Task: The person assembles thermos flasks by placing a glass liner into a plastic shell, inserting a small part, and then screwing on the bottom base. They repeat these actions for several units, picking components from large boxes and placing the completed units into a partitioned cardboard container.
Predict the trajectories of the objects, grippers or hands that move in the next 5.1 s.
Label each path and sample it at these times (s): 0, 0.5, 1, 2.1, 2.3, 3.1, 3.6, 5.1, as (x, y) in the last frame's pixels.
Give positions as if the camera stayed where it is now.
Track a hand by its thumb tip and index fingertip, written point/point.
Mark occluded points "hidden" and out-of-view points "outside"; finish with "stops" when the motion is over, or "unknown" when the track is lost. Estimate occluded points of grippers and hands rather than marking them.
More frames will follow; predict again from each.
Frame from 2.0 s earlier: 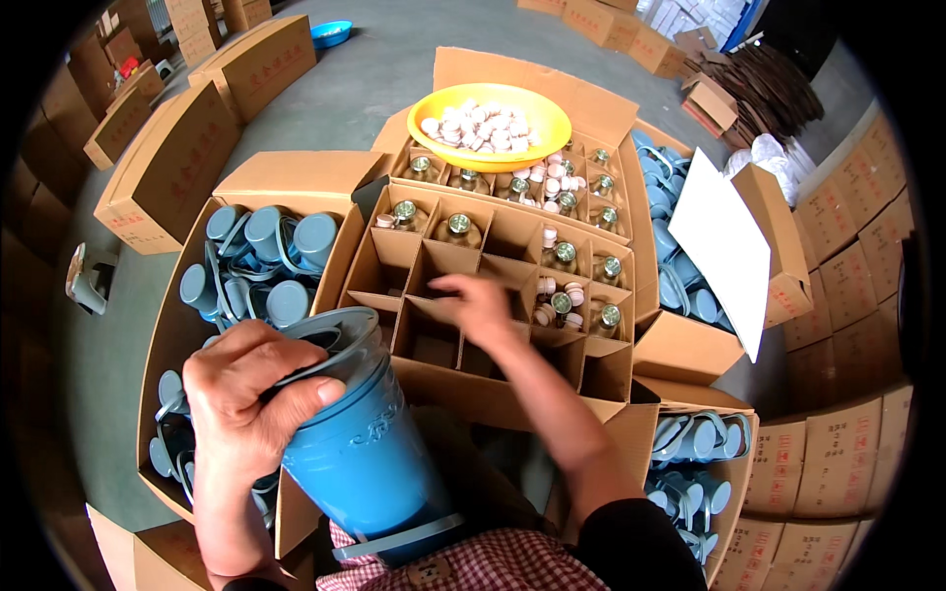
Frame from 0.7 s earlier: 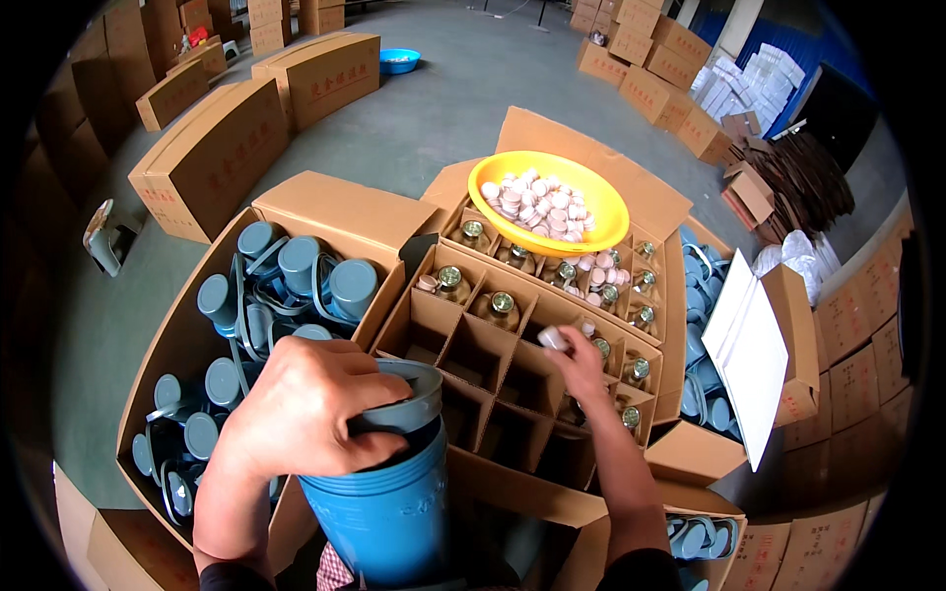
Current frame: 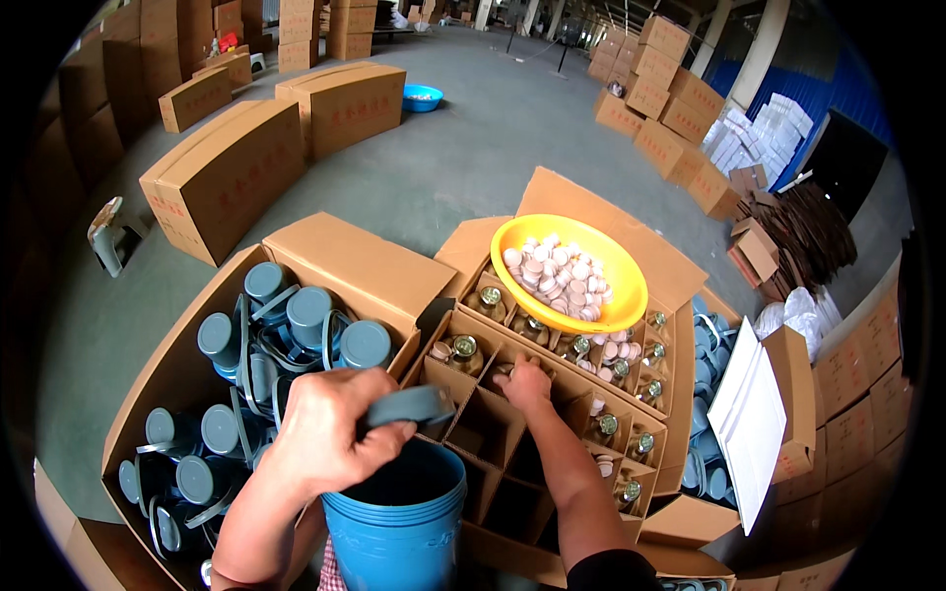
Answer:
blue thermos shell: (396, 529) (396, 529) (396, 529) (396, 529) (428, 585) outside (412, 578) outside
grey thermos base: (406, 408) (349, 379) (187, 423) outside outside outside outside (379, 567)
silver glass liner: (506, 375) (516, 382) (346, 424) outside hidden hidden hidden hidden
small pale stopper: (547, 383) (534, 356) hidden hidden hidden hidden hidden hidden
left hand: (406, 434)/(383, 410) (319, 387)/(358, 384) (252, 368)/(333, 346) outside/(233, 558) outside outside outside outside
right hand: (505, 379)/(521, 364) (525, 380)/(539, 325) outside/(417, 565) (456, 557)/(428, 508) outside/(459, 557) outside outside/(416, 559) (484, 484)/(347, 481)

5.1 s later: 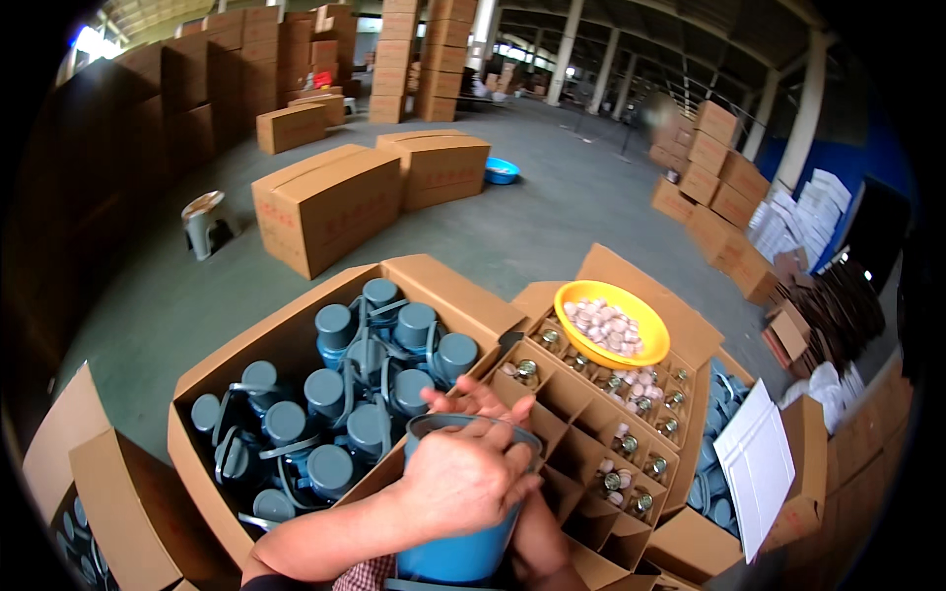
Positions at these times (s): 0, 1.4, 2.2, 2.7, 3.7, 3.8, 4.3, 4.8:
blue thermos shell: (458, 539) (475, 576) (446, 544) (397, 500) (351, 435) stops
grey thermos base: (476, 440) (516, 519) (463, 444) (335, 381) hidden hidden hidden hidden
blue thermos shell: hidden hidden hidden (319, 398) (319, 398) (321, 388) (317, 388) (395, 400)
left hand: (521, 484)/(512, 453) (435, 503)/(451, 519) (393, 529)/(408, 525) (366, 535)/(360, 519) (287, 379)/(280, 372) (319, 384)/(302, 374) (316, 379)/(310, 386) outside/(339, 575)
right hand: (545, 397)/(462, 388) (515, 524)/(518, 501) (542, 486)/(515, 439) outside (331, 400)/(325, 387) (345, 422)/(338, 412) (370, 459)/(364, 454) (452, 386)/(430, 379)

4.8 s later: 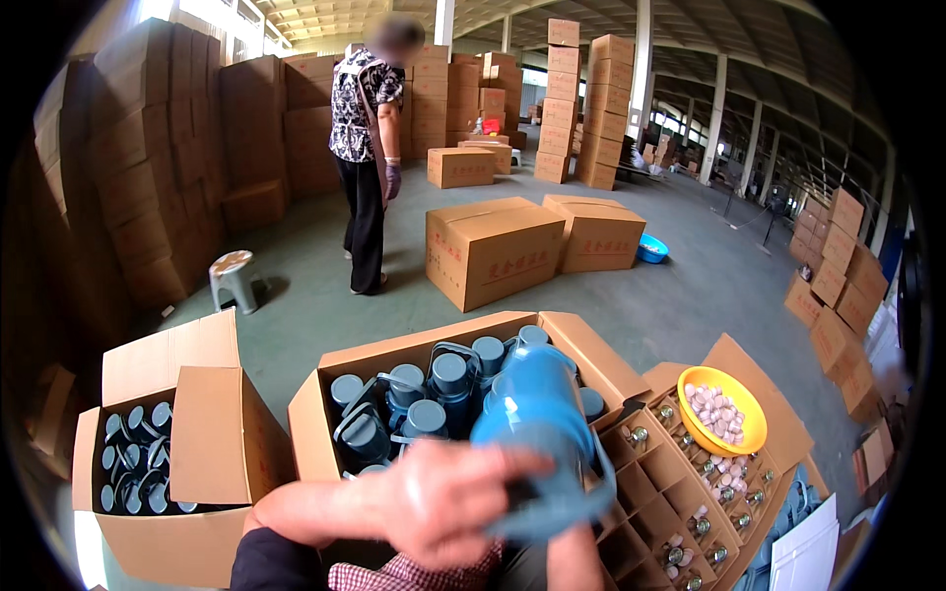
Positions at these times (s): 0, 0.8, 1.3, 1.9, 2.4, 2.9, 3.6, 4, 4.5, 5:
blue thermos shell: (535, 421) (557, 526) (543, 531) (531, 528) (565, 530) stops
grey thermos base: (538, 358) (595, 465) (575, 470) (578, 462) (599, 443) (611, 443) (642, 457) (646, 452) (628, 412) (568, 373)
silver glass liner: (715, 554) (715, 554) (715, 554) (715, 554) (715, 554) (715, 554) (708, 554) (708, 559) (741, 523) (645, 408)
small pale stopper: hidden hidden hidden hidden (667, 544) (678, 536) hidden hidden (775, 495) (622, 477)
left hand: (495, 523)/(478, 505) outside/(524, 577) (550, 409)/(588, 402) (540, 458)/(580, 425) (602, 439)/(595, 432) (609, 452)/(602, 438) (642, 468)/(640, 455) (646, 470)/(648, 447) (606, 400)/(617, 418) (607, 378)/(626, 381)
right hand: (575, 431)/(557, 421) (602, 449)/(601, 452) (624, 481)/(589, 464) (596, 464)/(595, 446) (664, 545)/(669, 540) (678, 544)/(687, 535) (710, 547)/(713, 552) (704, 560)/(723, 551) (760, 517)/(794, 478) (658, 464)/(664, 419)

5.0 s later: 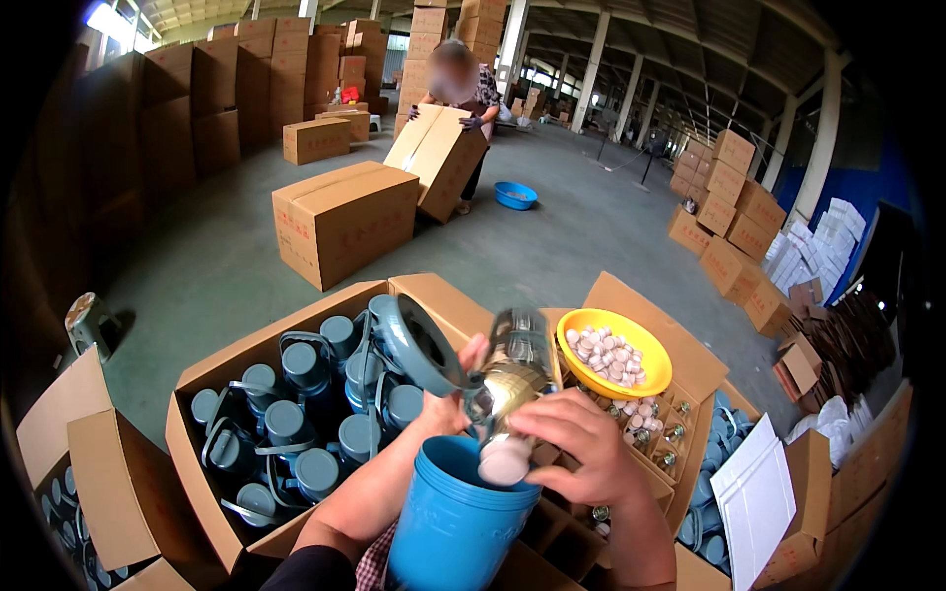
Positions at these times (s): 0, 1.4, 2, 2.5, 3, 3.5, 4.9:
blue thermos shell: (461, 520) (456, 548) (456, 571) (430, 557) (429, 548) (432, 539) (390, 532)
grey thermos base: (423, 346) (479, 474) (478, 478) (455, 464) (463, 468) (450, 469) (363, 433)
left hand: (469, 345)/(495, 344) (445, 506)/(464, 474) (488, 543)/(478, 505) (476, 510)/(458, 487) (481, 503)/(454, 485) (389, 445)/(425, 455) (324, 513)/(342, 502)
right hand: (539, 452)/(532, 402) (574, 454)/(538, 470) (543, 513)/(529, 486) (512, 455)/(503, 468) (539, 438)/(502, 463) (536, 484)/(467, 465) (452, 588)/(431, 555)

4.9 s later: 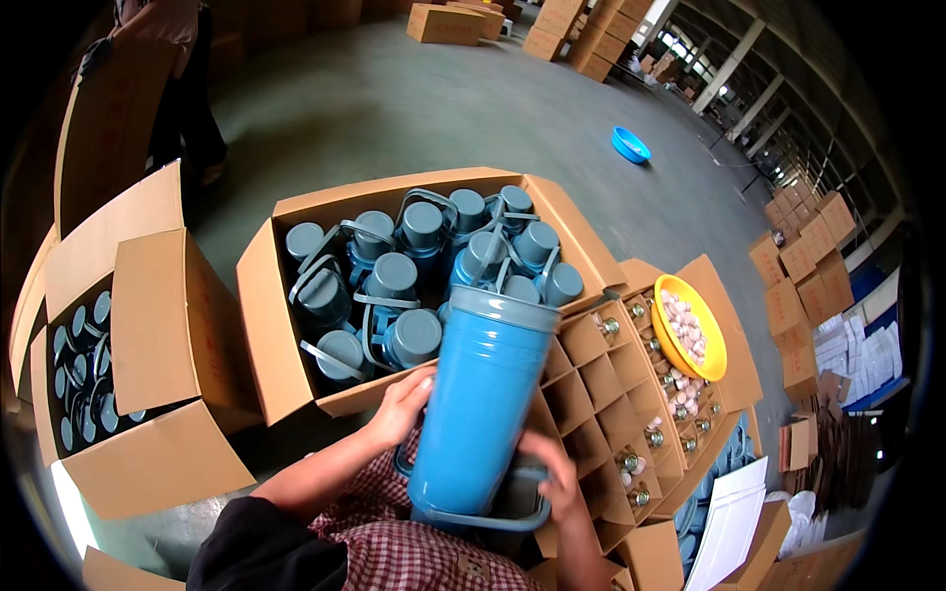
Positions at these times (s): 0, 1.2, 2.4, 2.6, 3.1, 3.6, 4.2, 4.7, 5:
blue thermos shell: (480, 414) (451, 253) (439, 266) stops
blue thermos shell: (485, 254) (485, 254) (485, 254) (485, 254) (485, 254) (485, 254) (484, 259) (545, 209) (565, 328)
left hand: (428, 378)/(443, 371) (431, 300)/(450, 300) (417, 309)/(420, 301) (401, 317)/(404, 318) (410, 317)/(420, 325) (466, 337)/(469, 325) (502, 252)/(486, 237) (518, 163)/(512, 164) (443, 441)/(453, 418)
right hand: (546, 481)/(524, 446) (459, 179)/(476, 176) (455, 305)/(460, 313) (479, 281)/(491, 291) (486, 306)/(499, 318) (494, 278)/(502, 278) (489, 302)/(495, 293) (519, 286)/(521, 285) (631, 298)/(601, 270)

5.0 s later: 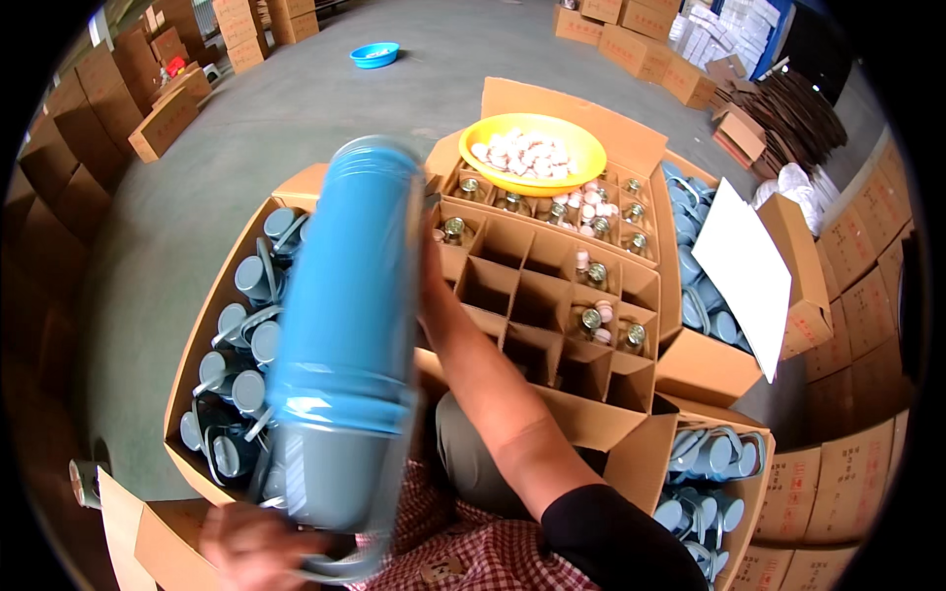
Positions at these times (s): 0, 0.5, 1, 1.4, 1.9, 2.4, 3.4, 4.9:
blue thermos shell: (347, 340) (451, 422) (430, 409) stops
grey thermos base: (377, 154) (436, 319) (404, 328) (370, 259) (427, 274) (445, 273) (453, 262) (313, 304)
silver glass liner: (633, 337) (633, 337) (633, 337) (633, 337) (633, 337) (636, 341) (666, 284) (373, 374)
small pale stopper: hidden hidden hidden (606, 342) (631, 330) hidden hidden hidden
left hand: (304, 559)/(292, 539) (432, 462)/(416, 431) (210, 401)/(250, 295) (343, 219)/(342, 235) (417, 299)/(413, 277) (430, 314)/(438, 275) (407, 279)/(433, 272) (306, 375)/(297, 285)
right hand: (427, 207)/(385, 207) (421, 300)/(435, 315) (475, 325)/(473, 308) (605, 348)/(612, 343) (631, 332)/(634, 321) (630, 330)/(632, 335) (684, 225)/(680, 181) (462, 240)/(421, 213)

